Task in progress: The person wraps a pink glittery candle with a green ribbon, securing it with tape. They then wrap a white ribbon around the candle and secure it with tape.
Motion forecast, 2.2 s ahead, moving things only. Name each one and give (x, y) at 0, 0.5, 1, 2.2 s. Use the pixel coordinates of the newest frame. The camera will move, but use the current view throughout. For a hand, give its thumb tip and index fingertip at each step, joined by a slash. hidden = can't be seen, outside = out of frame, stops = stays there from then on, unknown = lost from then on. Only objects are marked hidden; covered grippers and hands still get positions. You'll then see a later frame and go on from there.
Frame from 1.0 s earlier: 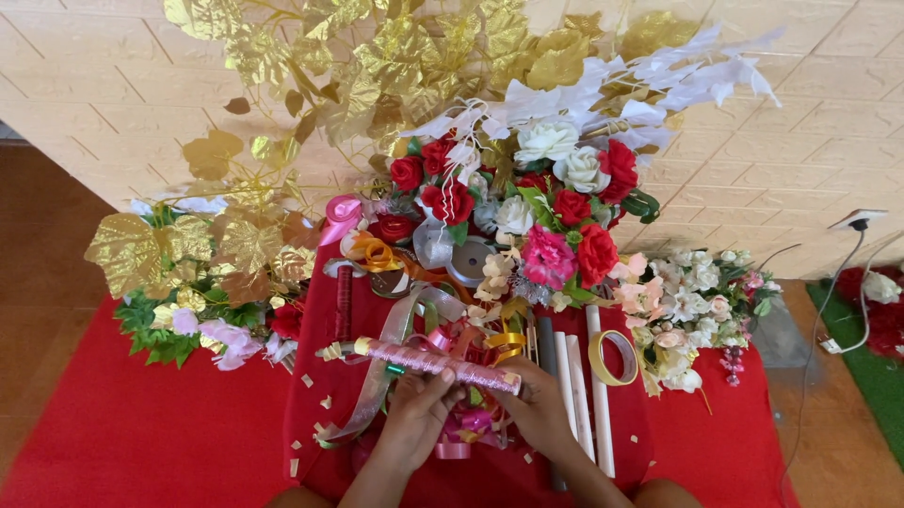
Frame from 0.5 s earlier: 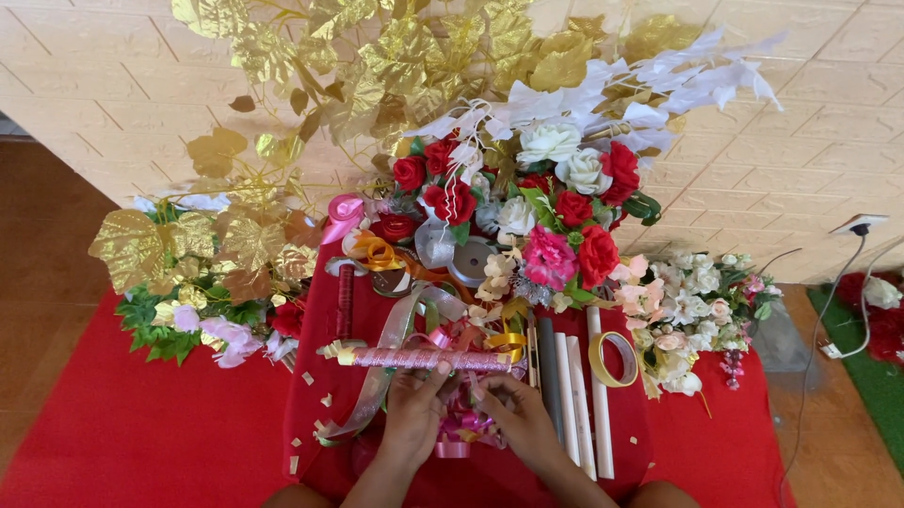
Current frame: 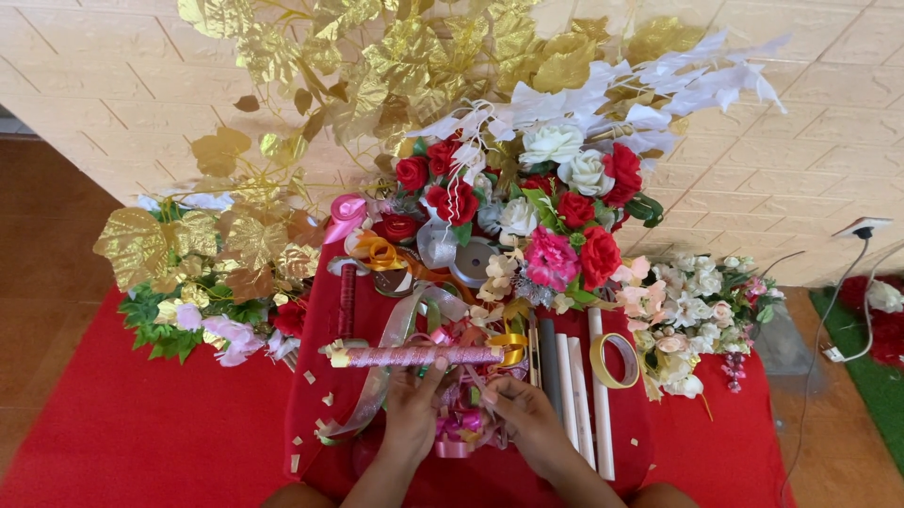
left hand: (442, 361)/(429, 346) (454, 365)/(452, 355) (463, 375)/(461, 369) (451, 374)/(441, 367)
right hand: (485, 396)/(483, 404) (520, 385)/(513, 395) (532, 379)/(520, 376) (498, 384)/(496, 365)

